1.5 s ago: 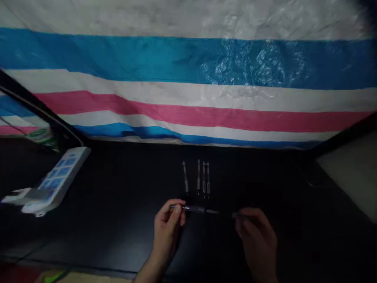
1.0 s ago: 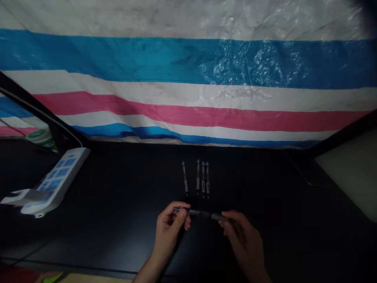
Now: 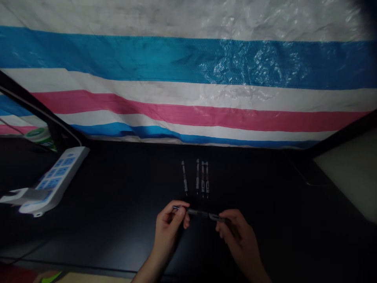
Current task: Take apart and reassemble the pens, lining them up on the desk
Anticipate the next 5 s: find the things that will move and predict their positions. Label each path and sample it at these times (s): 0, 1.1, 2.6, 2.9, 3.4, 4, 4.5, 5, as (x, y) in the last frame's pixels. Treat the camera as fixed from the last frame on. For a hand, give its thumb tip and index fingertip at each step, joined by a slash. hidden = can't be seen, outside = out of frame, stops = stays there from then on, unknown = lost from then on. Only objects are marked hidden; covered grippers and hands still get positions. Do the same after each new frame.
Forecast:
clear gel pen with grey grip: (200, 214) (193, 211) (177, 182) (177, 182) (181, 182) (197, 182) (203, 182) (203, 181)
clear gel pen with grey grip: (185, 178) (185, 178) (185, 178) (185, 178) (185, 178) (201, 181) (207, 182) (206, 182)
clear gel pen with grey grip: (197, 176) (197, 176) (197, 176) (197, 176) (197, 176) (205, 180) (210, 181) (209, 180)
clear gel pen with grey grip: (203, 178) (203, 178) (203, 178) (203, 178) (203, 178) (208, 182) (214, 183) (212, 181)
clear gel pen with grey grip: (207, 179) (207, 179) (207, 179) (207, 179) (207, 179) (212, 181) (217, 182) (215, 181)
left hand: (185, 207)/(188, 206) (186, 205)/(188, 200) (175, 169)/(168, 160) (177, 169)/(170, 158) (171, 178)/(178, 178) (186, 189)/(198, 182) (202, 202)/(206, 186) (207, 202)/(206, 186)
right hand: (221, 221)/(218, 216) (206, 221)/(201, 228) (196, 213)/(194, 223) (196, 213)/(194, 223) (200, 211)/(195, 218) (216, 192)/(212, 175) (220, 191)/(213, 181) (223, 186)/(212, 182)

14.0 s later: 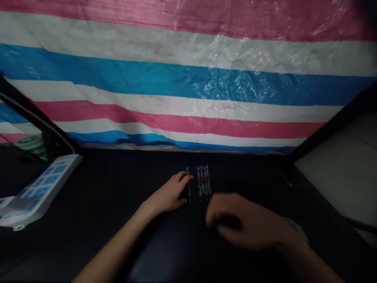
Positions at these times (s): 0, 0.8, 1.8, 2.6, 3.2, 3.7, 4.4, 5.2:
clear gel pen with grey grip: (189, 184) (197, 190) (195, 198) (195, 198) (195, 199) (195, 201) (188, 190) (196, 199)
left hand: (187, 196)/(198, 178) (199, 191)/(201, 177) (198, 181)/(200, 183) (196, 180)/(199, 181) (198, 182)/(198, 185) (197, 180)/(198, 184) (184, 169)/(186, 172) (196, 181)/(198, 185)
right hand: (215, 204)/(207, 197) (203, 198)/(199, 212) (197, 213)/(192, 217) (198, 213)/(193, 216) (195, 223)/(200, 224) (197, 215)/(192, 224) (194, 231)/(199, 228) (198, 210)/(197, 222)

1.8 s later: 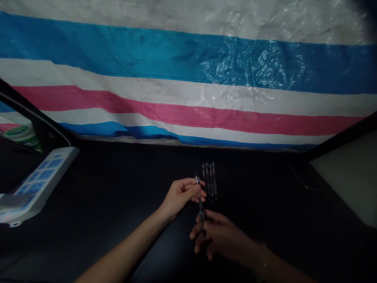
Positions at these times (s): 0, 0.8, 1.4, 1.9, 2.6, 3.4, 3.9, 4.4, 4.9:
clear gel pen with grey grip: (200, 203) (199, 203) (200, 204) (200, 206) (192, 193) (201, 205) stops
left hand: (203, 185)/(205, 185) (202, 183)/(204, 183) (204, 186)/(203, 188) (203, 184)/(203, 186) (188, 171)/(190, 173) (202, 185)/(204, 188) stops
right hand: (202, 221)/(196, 223) (203, 222)/(197, 222) (199, 232)/(205, 232) (202, 223)/(196, 232) (199, 242)/(203, 236) (204, 217)/(202, 229) (205, 216)/(203, 227) (207, 210)/(204, 223) (205, 213)/(199, 222)

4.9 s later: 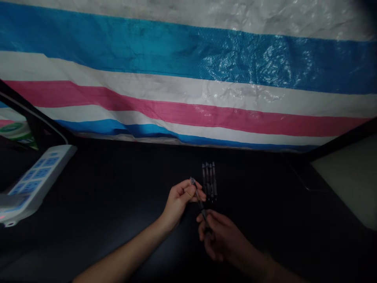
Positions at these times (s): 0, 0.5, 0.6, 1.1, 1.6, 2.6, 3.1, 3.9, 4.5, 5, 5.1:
clear gel pen with grey grip: (201, 204) (202, 204) (201, 206) (201, 206) (204, 209) (198, 196) (196, 197) (193, 194) (195, 181) (201, 178) (201, 180)
left hand: (199, 185)/(202, 189) (200, 186)/(202, 189) (201, 188)/(202, 191) (201, 188)/(202, 193) (200, 190)/(202, 192) (201, 188)/(196, 168) (200, 185)/(194, 170) (196, 179)/(190, 166) (196, 176)/(193, 161) (197, 190)/(207, 187) (196, 189)/(207, 185)
right hand: (205, 214)/(199, 224) (203, 218)/(200, 227) (204, 220)/(200, 235) (206, 218)/(198, 241) (212, 220)/(198, 243) (206, 209)/(201, 219) (205, 210)/(201, 219) (206, 212)/(202, 221) (211, 205)/(202, 203) (207, 205)/(202, 207) (211, 206)/(204, 207)

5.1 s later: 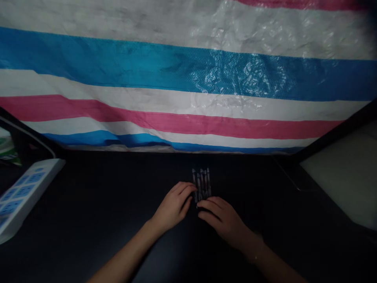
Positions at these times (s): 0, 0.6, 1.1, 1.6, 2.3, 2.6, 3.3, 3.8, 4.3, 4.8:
clear gel pen with grey grip: (199, 186) (206, 199) (195, 209) (196, 212) (193, 212) (193, 212) (191, 210) (186, 206) (194, 212) (192, 212)
left hand: (190, 198)/(201, 193) (192, 187)/(196, 188) (191, 188)/(194, 192) (196, 194)/(196, 197) (192, 189)/(194, 191) (193, 190)/(194, 192) (188, 185)/(190, 187) (181, 179)/(183, 182) (193, 192)/(195, 195) (188, 189)/(190, 193)
right hand: (206, 215)/(198, 216) (223, 228)/(223, 231) (201, 224)/(190, 236) (196, 238)/(199, 249) (200, 230)/(195, 236) (200, 230)/(194, 235) (193, 253)/(195, 246) (192, 265)/(195, 252) (196, 231)/(197, 241) (199, 225)/(193, 239)

